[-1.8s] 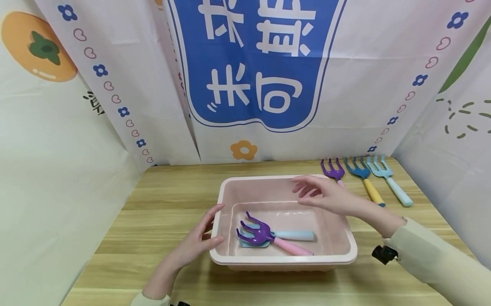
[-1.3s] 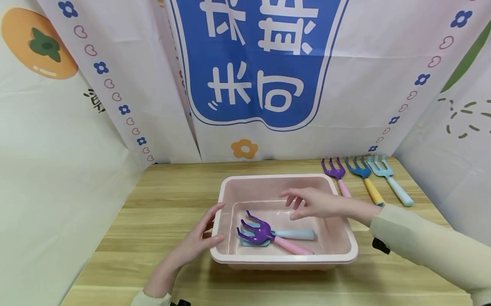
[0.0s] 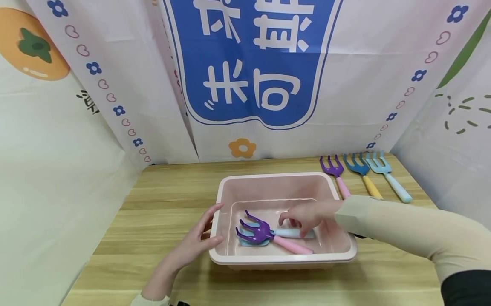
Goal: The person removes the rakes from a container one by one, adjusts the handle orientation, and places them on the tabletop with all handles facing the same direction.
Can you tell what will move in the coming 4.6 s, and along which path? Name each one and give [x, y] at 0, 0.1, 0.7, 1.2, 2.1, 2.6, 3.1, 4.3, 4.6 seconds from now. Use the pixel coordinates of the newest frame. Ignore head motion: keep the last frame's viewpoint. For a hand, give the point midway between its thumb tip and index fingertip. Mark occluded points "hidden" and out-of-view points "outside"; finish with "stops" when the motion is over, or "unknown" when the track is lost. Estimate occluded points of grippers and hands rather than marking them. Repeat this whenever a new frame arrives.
light blue hand rake: [278, 233] [278, 233] [278, 229] [276, 227] [279, 208] [276, 202] [277, 198] [285, 180] [289, 178]
purple rake with pink handle: [275, 238] [275, 238] [275, 235] [273, 233] [271, 228] [270, 226] [269, 221] [255, 205] [262, 204]
right hand: [284, 231] [284, 230] [286, 228] [285, 224] [286, 207] [285, 201] [286, 199] [299, 184] [305, 180]

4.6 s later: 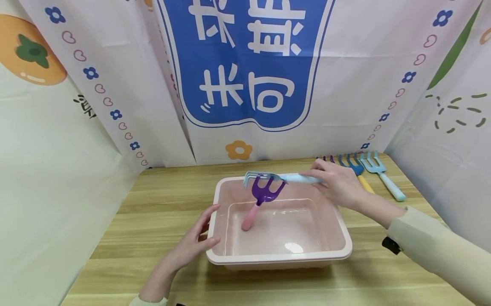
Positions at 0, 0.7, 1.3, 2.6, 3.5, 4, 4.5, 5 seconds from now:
light blue hand rake: [284, 178] [290, 190] [291, 194] [302, 184] [302, 186] [295, 190] [297, 183] [317, 180]
purple rake with pink handle: [259, 204] [263, 231] [264, 233] [268, 232] [270, 232] [260, 228] [263, 240] [263, 240]
right hand: [300, 180] [299, 186] [298, 189] [309, 172] [308, 174] [307, 187] [312, 184] [333, 182]

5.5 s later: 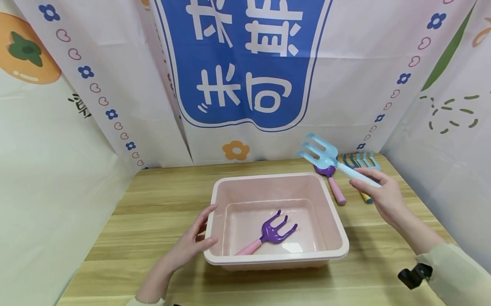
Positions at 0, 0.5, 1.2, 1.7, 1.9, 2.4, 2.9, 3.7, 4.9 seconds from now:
light blue hand rake: [340, 167] [348, 179] [381, 202] [390, 224] [387, 230] [384, 235] [376, 238] [364, 242] [360, 249]
right hand: [347, 175] [356, 186] [391, 211] [398, 235] [397, 240] [396, 244] [381, 248] [359, 251] [333, 188]

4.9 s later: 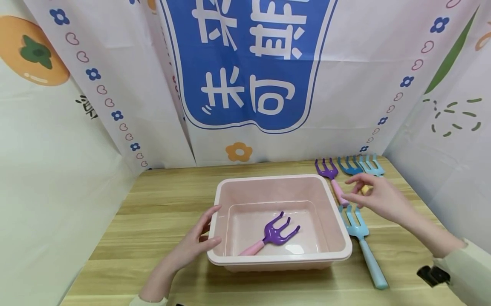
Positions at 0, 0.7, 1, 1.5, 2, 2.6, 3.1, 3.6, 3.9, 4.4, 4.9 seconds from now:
purple rake with pink handle: [264, 242] [264, 242] [264, 242] [264, 242] [264, 242] [265, 239] [266, 232] [267, 233] [268, 231] [268, 227] [271, 216]
right hand: [336, 189] [273, 188] [254, 198] [245, 222] [243, 239] [247, 242] [249, 233] [245, 237] [244, 235] [244, 231] [244, 218]

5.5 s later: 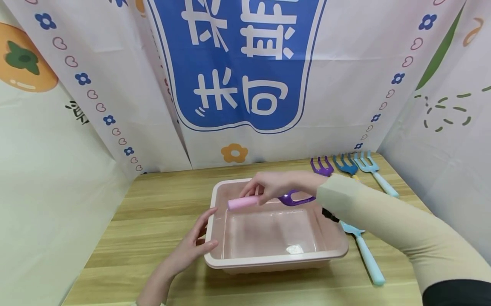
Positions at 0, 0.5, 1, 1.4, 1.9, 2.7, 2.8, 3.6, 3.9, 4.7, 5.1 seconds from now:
purple rake with pink handle: [272, 199] [299, 182] [328, 177] [353, 178] [391, 198] [409, 233] [410, 235] [408, 235] [407, 234] [409, 236] [403, 235]
right hand: [243, 202] [269, 184] [297, 176] [320, 174] [357, 191] [379, 236] [380, 237] [379, 238] [383, 228] [382, 235] [386, 239]

